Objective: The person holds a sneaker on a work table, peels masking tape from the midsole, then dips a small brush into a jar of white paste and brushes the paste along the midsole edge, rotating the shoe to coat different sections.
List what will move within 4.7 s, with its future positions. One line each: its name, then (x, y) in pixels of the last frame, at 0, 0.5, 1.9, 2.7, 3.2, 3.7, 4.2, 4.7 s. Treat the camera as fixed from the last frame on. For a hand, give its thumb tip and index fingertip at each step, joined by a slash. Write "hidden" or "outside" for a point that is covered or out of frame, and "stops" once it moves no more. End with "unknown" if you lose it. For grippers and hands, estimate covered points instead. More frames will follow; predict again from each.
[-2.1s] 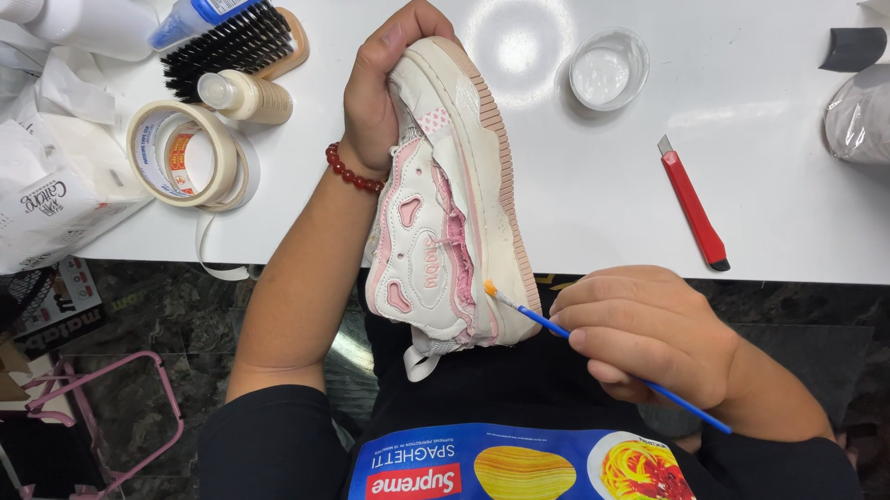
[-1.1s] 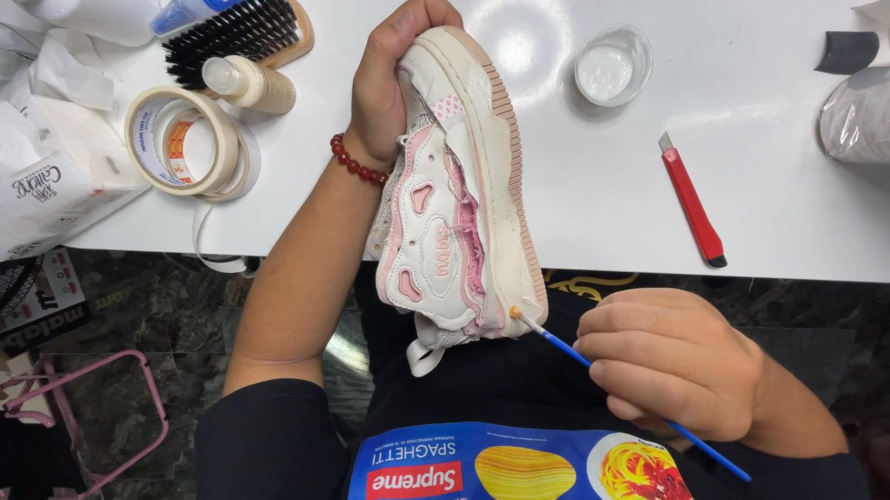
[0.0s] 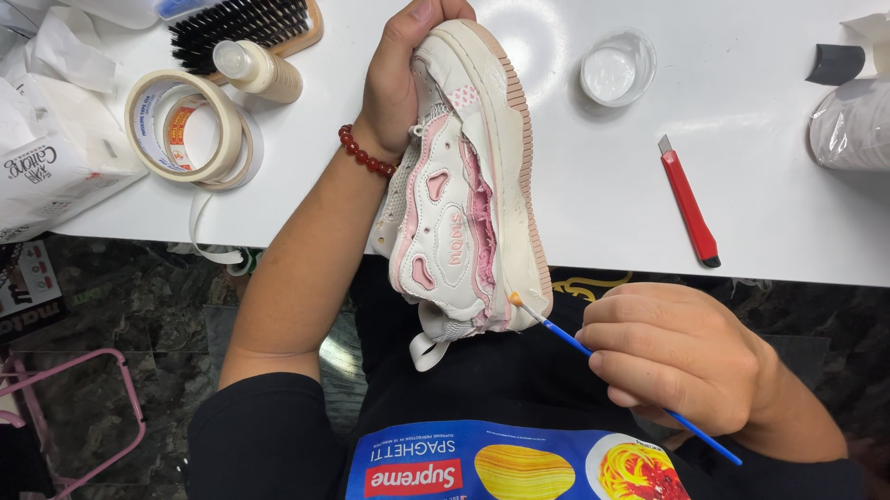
white and pink sneaker: (470, 192) (470, 192) (460, 196) (461, 183) (457, 173) stops
small blue paintbrush: (626, 379) (624, 403) (702, 43) outside outside outside outside outside
left hand: (416, 4)/(472, 36) (418, 5)/(472, 32) outside/(464, 30) outside/(467, 24) outside/(469, 23) outside/(469, 25) outside/(468, 26) outside/(466, 24)
right hand: (587, 381)/(594, 346) (586, 410)/(588, 367) (728, 7)/(685, 34) outside outside outside outside outside

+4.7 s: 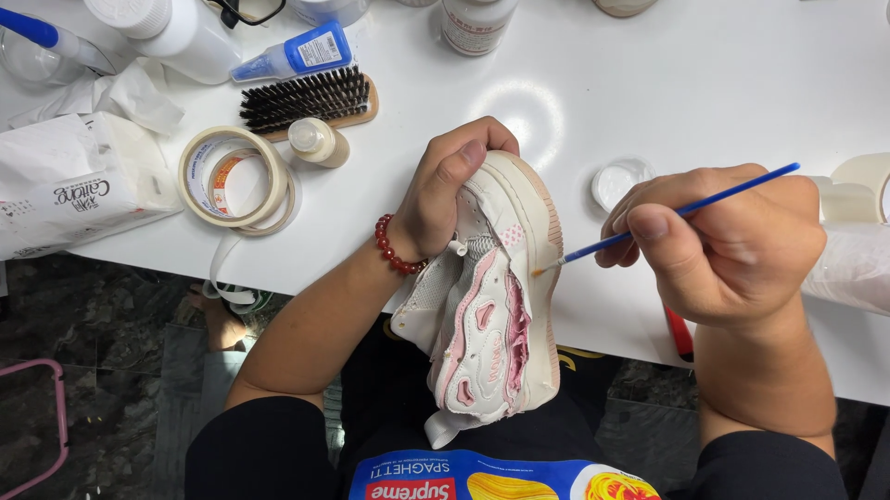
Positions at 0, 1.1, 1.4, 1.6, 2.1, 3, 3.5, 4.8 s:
small blue paintbrush: (666, 219) (705, 166) (715, 175) (701, 159) (684, 252) (691, 332) (667, 364) (718, 262)
right hand: (636, 196)/(627, 220) (675, 144)/(650, 166) (725, 148)/(691, 168) (680, 144)/(657, 159) (671, 229)/(666, 223) (676, 333)/(667, 290) (649, 370)/(649, 322) (722, 262)/(683, 233)

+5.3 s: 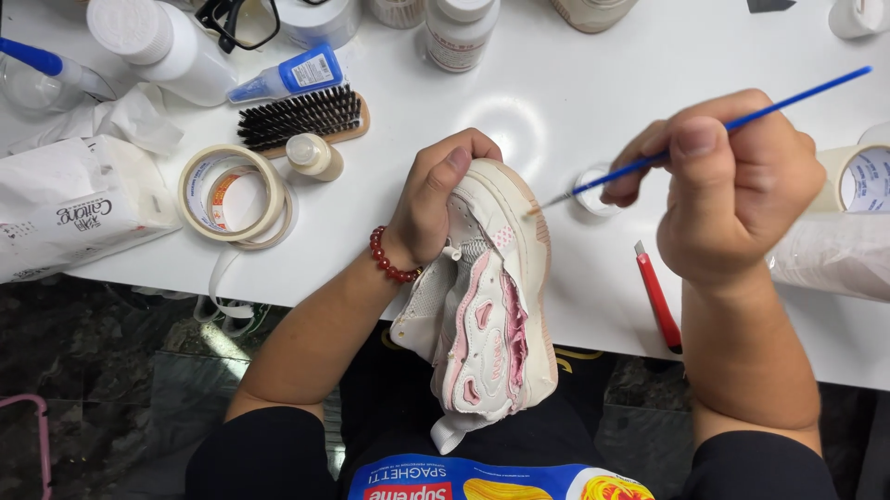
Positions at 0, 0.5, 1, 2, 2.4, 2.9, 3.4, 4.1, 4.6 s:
white and pink sneaker: (487, 296) (476, 292) (478, 294) (521, 268) (521, 268) (452, 237) (442, 228) (433, 306) (408, 321)
small blue paintbrush: (699, 140) (686, 114) (749, 139) (777, 164) (792, 167) (784, 165) (783, 161) (766, 163) (763, 158)
left hand: (460, 152)/(494, 176) (458, 156)/(495, 179) (458, 138)/(492, 168) (465, 246)/(458, 212) (531, 401)/(505, 317) (491, 251)/(473, 178) (475, 231)/(472, 173) (479, 352)/(425, 268) (488, 353)/(465, 312)
right hand: (700, 121)/(666, 131) (687, 82)/(660, 117) (806, 127)/(744, 142) (827, 148)/(766, 164) (840, 150)/(773, 166) (830, 153)/(764, 167) (830, 151)/(768, 161) (816, 150)/(757, 158) (816, 142)/(757, 153)

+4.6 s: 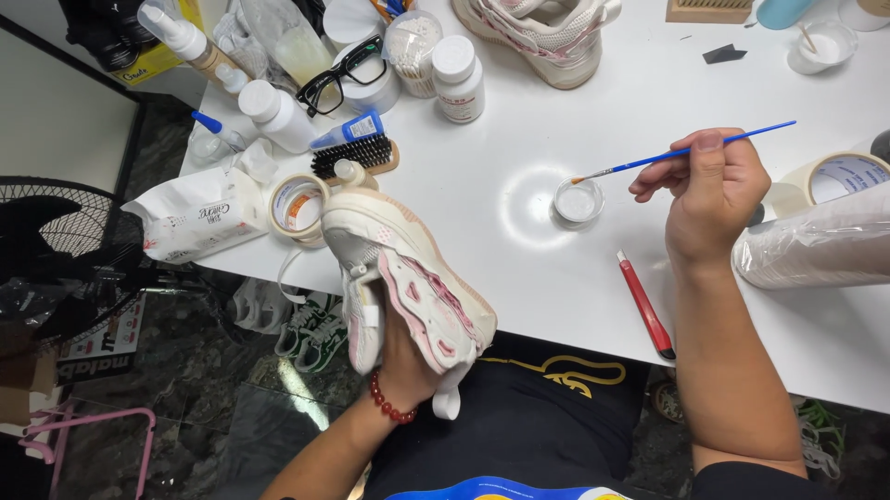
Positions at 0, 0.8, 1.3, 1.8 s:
white and pink sneaker: (406, 285) (454, 324) (423, 333) (414, 317)
small blue paintbrush: (683, 151) (526, 198) (483, 230) (475, 202)
left hand: (479, 334)/(453, 284) (486, 367)/(499, 341) (417, 394)/(442, 316) (350, 343)/(426, 346)
right hand: (712, 129)/(681, 151) (546, 226)/(517, 212) (484, 259)/(468, 248) (485, 242)/(472, 222)

